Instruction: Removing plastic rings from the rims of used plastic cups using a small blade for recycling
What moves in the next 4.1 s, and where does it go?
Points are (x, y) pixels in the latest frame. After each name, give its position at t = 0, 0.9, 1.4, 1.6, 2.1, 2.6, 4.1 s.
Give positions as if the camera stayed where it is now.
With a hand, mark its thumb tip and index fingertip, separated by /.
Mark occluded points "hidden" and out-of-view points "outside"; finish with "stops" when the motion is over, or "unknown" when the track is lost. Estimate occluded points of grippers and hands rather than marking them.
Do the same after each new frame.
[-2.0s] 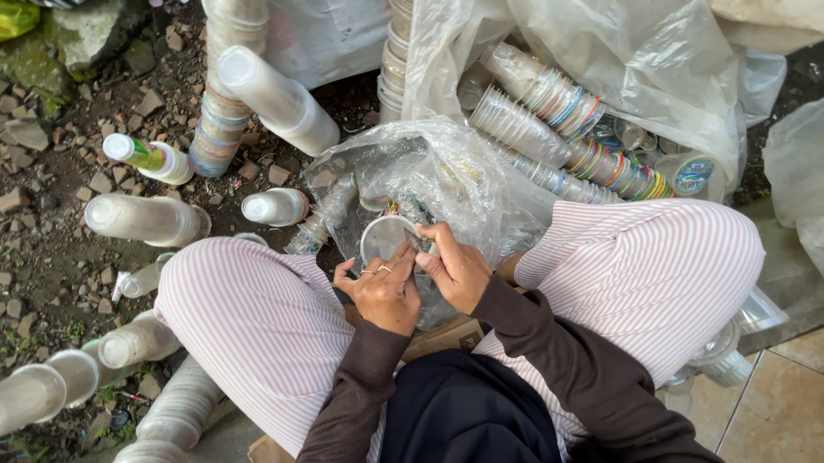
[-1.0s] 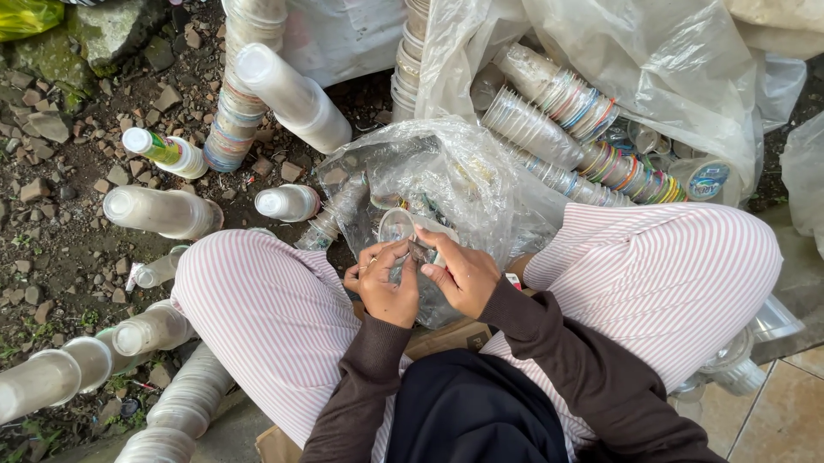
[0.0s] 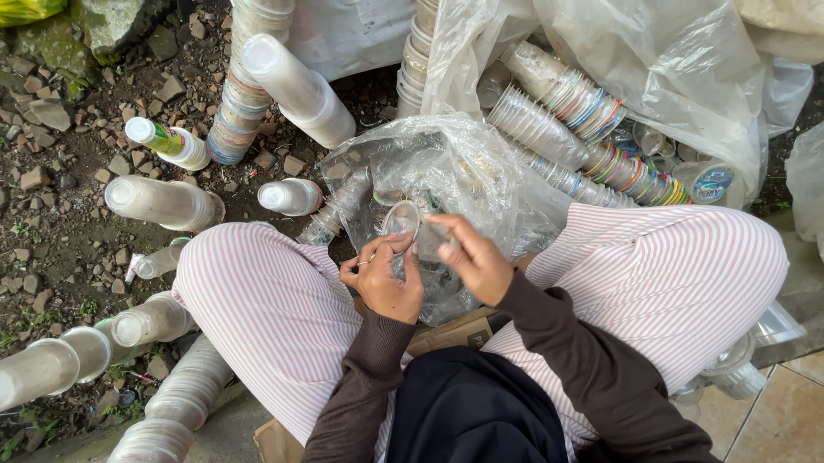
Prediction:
clear plastic cup: (402, 224) (399, 239) (387, 224) (383, 227) (389, 224) (386, 229) (391, 237)
left hand: (412, 241)/(410, 245) (426, 248)/(427, 267) (402, 240)/(411, 256) (403, 242)/(411, 258) (404, 237)/(409, 255) (413, 245)/(417, 258) (415, 245)/(403, 242)
right hand: (443, 244)/(430, 217) (431, 255)/(431, 234) (430, 264)/(421, 224) (425, 265)/(421, 240) (432, 261)/(424, 222) (426, 256)/(420, 230) (437, 240)/(429, 218)

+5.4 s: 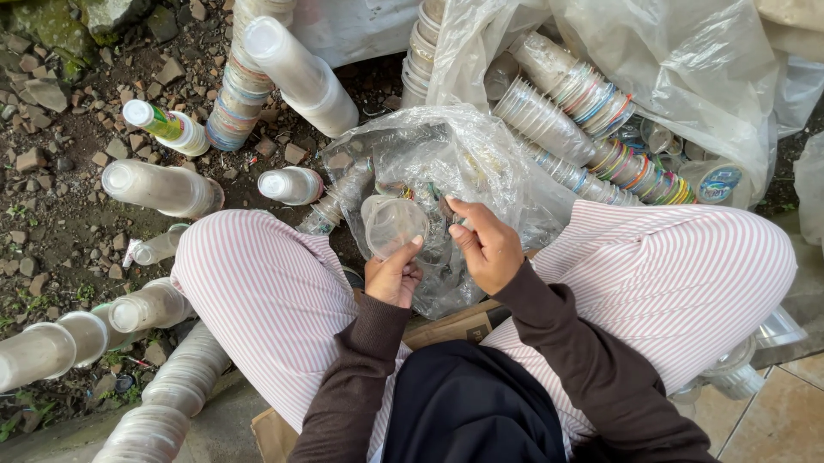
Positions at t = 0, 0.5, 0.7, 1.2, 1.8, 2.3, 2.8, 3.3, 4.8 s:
clear plastic cup: (397, 229) (392, 230) (394, 230) (398, 228) (397, 225) (412, 223) (400, 221) (396, 220) (399, 209)
red-handled utility knife: (458, 224) (445, 249) (444, 249) (455, 264) (453, 269) (469, 243) (440, 252) stops
left hand: (419, 240)/(406, 244) (416, 244)/(403, 247) (421, 247)/(410, 249) (419, 241)/(411, 243) (432, 236)/(424, 227) (422, 233)/(424, 234) (420, 251)/(419, 251) (405, 239)/(418, 240) (408, 228)/(411, 240)
right hand: (453, 228)/(446, 201) (430, 258)/(428, 215) (431, 259)/(429, 224) (446, 230)/(435, 225) (446, 233)/(434, 230) (461, 210)/(447, 212) (425, 261)/(422, 221) (424, 262)/(420, 227) (435, 260)/(417, 228)

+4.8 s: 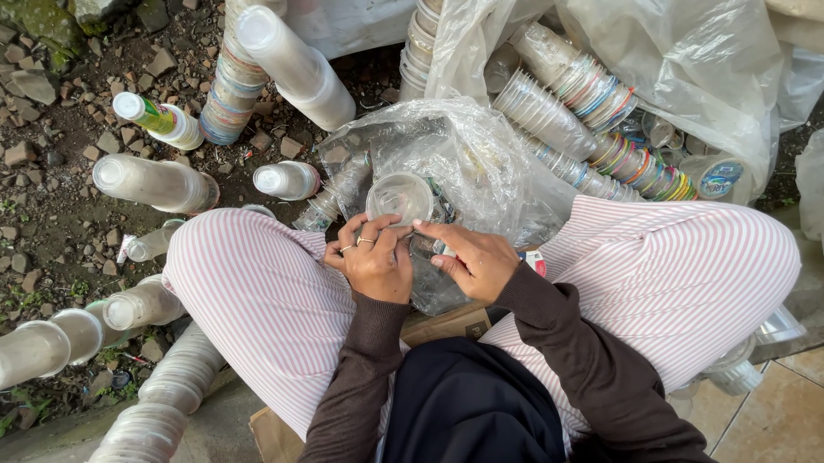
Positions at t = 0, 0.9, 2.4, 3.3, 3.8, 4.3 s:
clear plastic cup: (399, 205) (389, 215) (395, 223) (384, 213) (384, 212) (390, 217)
left hand: (408, 223)/(411, 236) (410, 230)/(412, 243) (413, 237)/(425, 254) (399, 225)/(411, 240) (403, 227)/(408, 242) (413, 231)/(415, 248)
right hand: (435, 257)/(417, 224) (432, 258)/(427, 210) (426, 246)/(430, 225) (430, 248)/(417, 225) (440, 239)/(428, 204) (431, 251)/(429, 225)

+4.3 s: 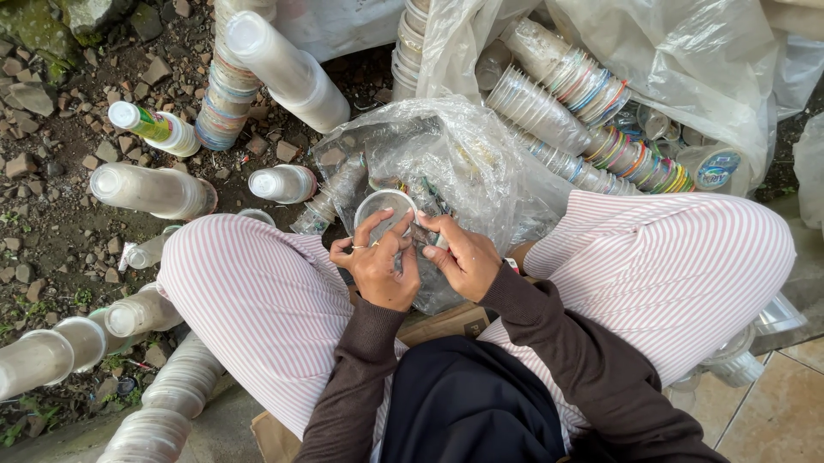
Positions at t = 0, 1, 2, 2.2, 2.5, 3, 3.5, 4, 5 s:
red-handled utility knife: (442, 242) (459, 257) (440, 243) (439, 243) (441, 243) (436, 247) (436, 241) stops
left hand: (409, 231)/(411, 248) (417, 235)/(416, 247) (412, 236)/(407, 223) (406, 232)/(414, 228) (395, 236)/(414, 231) (410, 241)/(407, 249) (425, 246)/(416, 255) stops
right hand: (427, 250)/(424, 225) (444, 221)/(431, 212) (425, 248)/(416, 215) (426, 251)/(418, 210) (427, 251)/(421, 220) (423, 257)/(417, 212) (424, 251)/(421, 223) (428, 249)/(425, 227) (430, 247)/(421, 213)

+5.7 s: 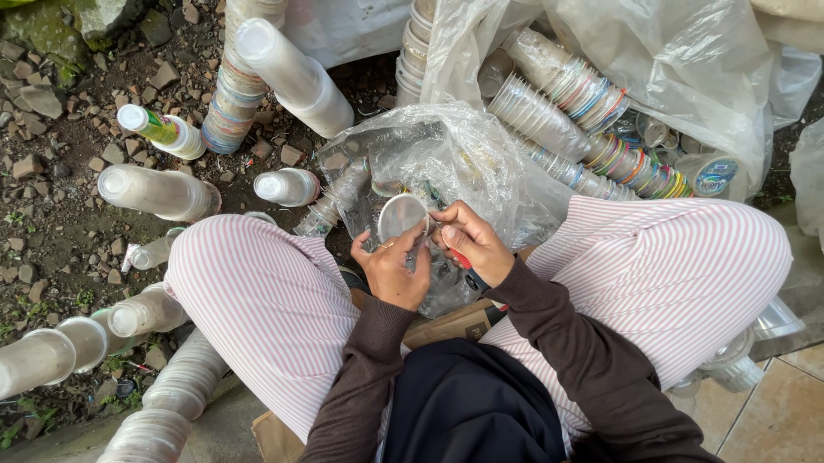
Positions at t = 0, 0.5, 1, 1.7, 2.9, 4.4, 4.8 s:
clear plastic cup: (403, 221) (397, 220) (395, 219) (390, 220) (385, 223) (399, 224) (405, 225)
red-handled utility knife: (461, 261) (446, 245) (453, 238) (439, 243) stops
left hand: (424, 243)/(425, 226) (418, 238)/(417, 225) (420, 235)/(421, 229) (402, 238)/(411, 233) (415, 241)/(408, 242) (418, 247)/(423, 232) (419, 246)/(423, 245)
right hand: (448, 226)/(435, 217) (432, 247)/(424, 213) (436, 231)/(422, 210) (435, 247)/(419, 222) (429, 246)/(414, 211) (426, 255)/(424, 225) (428, 249)/(430, 228)

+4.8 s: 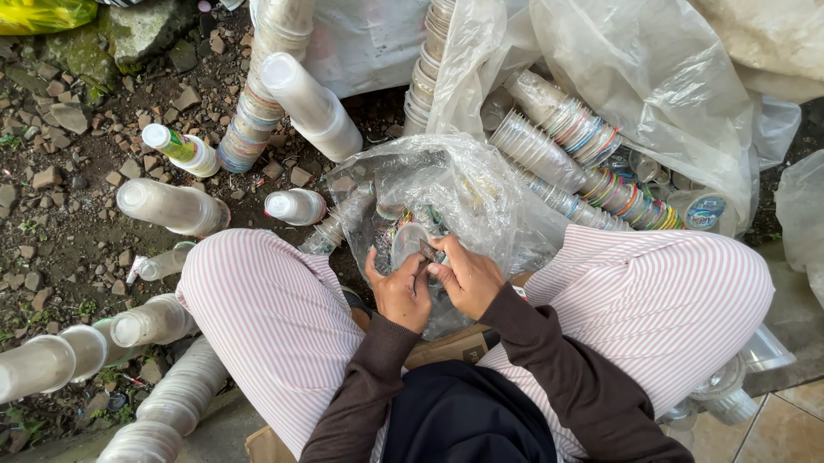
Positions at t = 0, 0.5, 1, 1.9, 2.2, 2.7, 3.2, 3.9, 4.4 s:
red-handled utility knife: (439, 258) (462, 280) (446, 262) (461, 280) (450, 258) (448, 259) (443, 269) stops
left hand: (423, 265)/(427, 263) (427, 261)/(426, 240) (419, 255)/(419, 243) (433, 257)/(427, 248) (428, 254)/(425, 251) (420, 255)/(422, 255) (418, 256)/(414, 265) (419, 258)/(416, 270) (421, 260)/(418, 275)
right hand: (431, 267)/(433, 247) (449, 242)/(438, 245) (432, 262)/(429, 233) (448, 241)/(437, 235) (448, 250)/(439, 237) (435, 254)/(423, 236) (428, 275)/(420, 236) (431, 276)/(423, 251) (434, 274)/(428, 240)

